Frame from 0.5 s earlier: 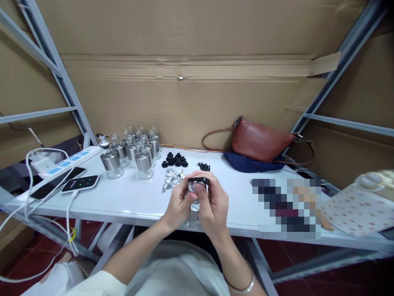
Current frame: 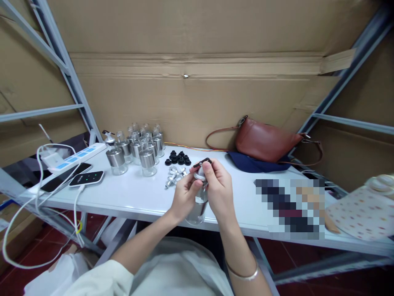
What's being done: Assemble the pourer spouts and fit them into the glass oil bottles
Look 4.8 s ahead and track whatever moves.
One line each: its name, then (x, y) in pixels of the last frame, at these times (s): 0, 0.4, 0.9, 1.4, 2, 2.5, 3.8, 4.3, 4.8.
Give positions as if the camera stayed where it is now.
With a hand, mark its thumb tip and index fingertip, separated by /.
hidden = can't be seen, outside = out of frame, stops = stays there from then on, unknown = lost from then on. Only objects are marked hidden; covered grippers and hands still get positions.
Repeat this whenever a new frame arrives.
glass oil bottle with steel sleeve: (197, 208) (199, 208) (173, 194) (133, 163) stops
silver pourer spout: (201, 174) (208, 168) (222, 179) (219, 188) (217, 191) (196, 195) (191, 200) stops
black rubber stopper: hidden (207, 175) (218, 181) (214, 190) (215, 197) (192, 197) (187, 203) (189, 206) (189, 206)
black spout flip lever: (202, 163) (206, 158) (228, 174) (225, 183) (220, 184) (203, 191) (197, 195) (212, 184) (218, 166)
left hand: (201, 179)/(207, 171) (202, 181)/(211, 177) (164, 167)/(177, 165) (123, 141)/(126, 142) (141, 154)/(134, 145) (201, 201)/(199, 189) (201, 205)/(195, 207) stops
right hand: (204, 161)/(198, 169) (209, 152)/(202, 164) (233, 171)/(226, 176) (227, 184)/(220, 182) (224, 184)/(223, 182) (207, 189)/(205, 186) (198, 195)/(193, 200) (218, 179)/(210, 179) (213, 166)/(215, 166)

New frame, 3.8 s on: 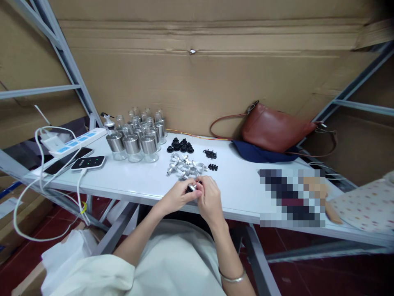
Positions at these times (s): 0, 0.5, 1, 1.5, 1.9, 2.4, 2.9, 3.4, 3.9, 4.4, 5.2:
silver pourer spout: (193, 187) (197, 188) (196, 188) (193, 184) (195, 182) (197, 187) (196, 183) (195, 183) (195, 183) (197, 188) (203, 185)
black rubber stopper: (188, 190) (191, 193) (190, 192) (189, 189) hidden hidden hidden hidden hidden (192, 190) (198, 184)
black spout flip lever: (199, 183) (216, 172) (222, 155) (215, 155) hidden hidden hidden hidden hidden hidden hidden
small black spout tip: hidden (202, 181) (200, 181) (198, 177) (199, 179) (200, 182) (219, 170) (217, 168) (218, 170) (216, 169) hidden
left hand: (203, 192)/(197, 194) (205, 195)/(197, 192) (204, 194)/(196, 192) (200, 189)/(194, 183) (197, 186)/(194, 191) (200, 189)/(196, 196) (200, 188)/(198, 188) (199, 188)/(197, 189) (200, 189)/(197, 189) (205, 199)/(190, 186) (199, 184)/(198, 184)
right hand: (200, 182)/(195, 187) (222, 167)/(213, 167) (216, 154)/(219, 155) (217, 155)/(215, 157) (204, 179)/(199, 187) (202, 180)/(198, 187) (221, 171)/(220, 174) (222, 170)/(217, 170) (223, 172)/(220, 162) (200, 183)/(204, 195) (206, 181)/(206, 192)

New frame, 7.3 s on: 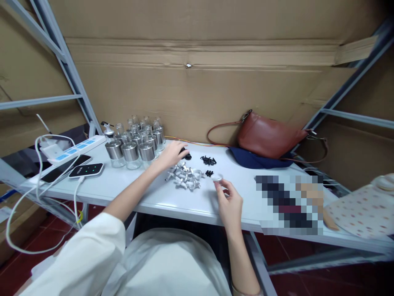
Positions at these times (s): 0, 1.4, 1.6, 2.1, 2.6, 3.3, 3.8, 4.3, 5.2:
glass oil bottle with steel sleeve: (114, 152) (114, 152) (114, 152) (114, 152) (114, 152) (118, 150) (116, 170) (166, 192) (184, 202)
silver pourer spout: (108, 131) (108, 131) (108, 131) (108, 131) (108, 131) (106, 134) (102, 147) (167, 166) (187, 171)
black spout flip lever: (106, 124) (106, 124) (106, 124) (106, 124) (106, 124) (107, 124) (99, 138) (165, 156) (192, 164)
pile of silver spouts: (185, 176) (176, 175) (177, 176) (174, 177) stops
left hand: (187, 152)/(187, 147) (178, 173)/(172, 155) (176, 166)/(175, 156) (178, 155)/(185, 164) (182, 181)/(186, 164) (111, 132)/(94, 126) (111, 148)/(102, 144) (174, 173)/(165, 165) (187, 178)/(195, 172)
right hand: (217, 183)/(214, 182) (172, 188)/(185, 164) (172, 189)/(184, 164) (172, 188)/(184, 164) (171, 190)/(186, 164) (188, 182)/(206, 161) (212, 185)/(221, 171) (216, 185)/(219, 172) (188, 177)/(181, 165)

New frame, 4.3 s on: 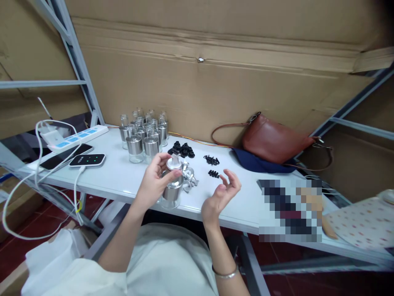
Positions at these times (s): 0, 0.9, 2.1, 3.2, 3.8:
glass oil bottle with steel sleeve: (172, 189) (191, 201) (194, 200) (117, 144) (118, 143)
silver pourer spout: (174, 163) (196, 170) (203, 162) (221, 178) (208, 175)
black rubber stopper: hidden hidden (200, 171) (218, 184) (205, 181)
black spout flip lever: (174, 152) (202, 162) (206, 150) (222, 171) (212, 166)
left hand: (182, 170)/(172, 161) (196, 176)/(202, 171) (198, 176)/(205, 174) (108, 119)/(112, 120) (133, 140)/(128, 134)
right hand: (223, 185)/(227, 173) (197, 175)/(190, 163) (210, 162)/(195, 160) (226, 178)/(218, 176) (209, 176)/(203, 173)

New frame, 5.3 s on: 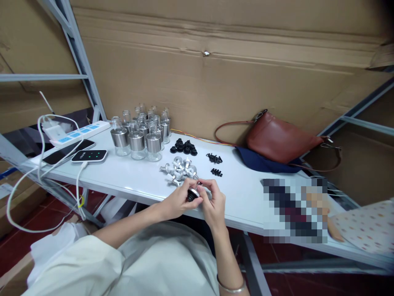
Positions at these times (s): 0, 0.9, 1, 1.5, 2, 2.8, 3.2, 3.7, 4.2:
black spout flip lever: (200, 183) (204, 184) (203, 185) (204, 194) (234, 165) (223, 162) hidden hidden hidden
small black spout tip: hidden hidden hidden hidden (200, 180) (201, 180) (204, 184) (211, 186) (229, 180)
left hand: (200, 199)/(193, 191) (205, 204)/(196, 189) (205, 208)/(196, 184) (201, 193)/(194, 198) (198, 194)/(192, 190) (197, 187)/(193, 186) (194, 179)/(194, 186) (204, 196)/(199, 192) (201, 188)/(196, 187)
right hand: (199, 185)/(197, 184) (204, 185)/(198, 185) (201, 187)/(198, 182) (201, 192)/(197, 195) (235, 154)/(228, 156) (221, 151)/(222, 154) (215, 169)/(212, 176) (215, 179)/(213, 194) (232, 176)/(228, 176)

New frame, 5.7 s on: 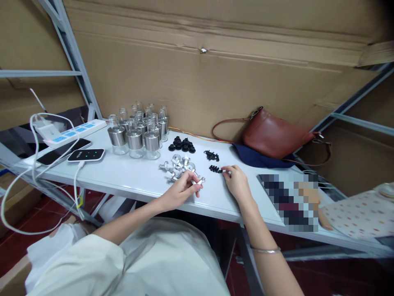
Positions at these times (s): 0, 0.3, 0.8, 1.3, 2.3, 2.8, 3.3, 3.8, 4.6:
silver pourer spout: (198, 183) (198, 184) (198, 183) (199, 182) (204, 193) (201, 188) (200, 189) (203, 183) (207, 188)
black rubber stopper: hidden hidden hidden hidden (199, 193) (196, 186) (195, 187) (199, 183) (202, 186)
left hand: (202, 184)/(196, 184) (201, 184)/(196, 184) (201, 184)/(197, 184) (200, 183)/(197, 180) (201, 197)/(195, 194) (196, 185)/(194, 188) (197, 177)/(185, 191) (198, 177)/(192, 192) (196, 186)/(201, 183)
right hand: (226, 173)/(221, 170) (226, 172)/(222, 172) (224, 172)/(219, 172) (216, 172)/(211, 173) (205, 179)/(213, 202) (205, 182)/(208, 202) (202, 192)/(202, 192) (207, 182)/(206, 193) (207, 180)/(216, 200)

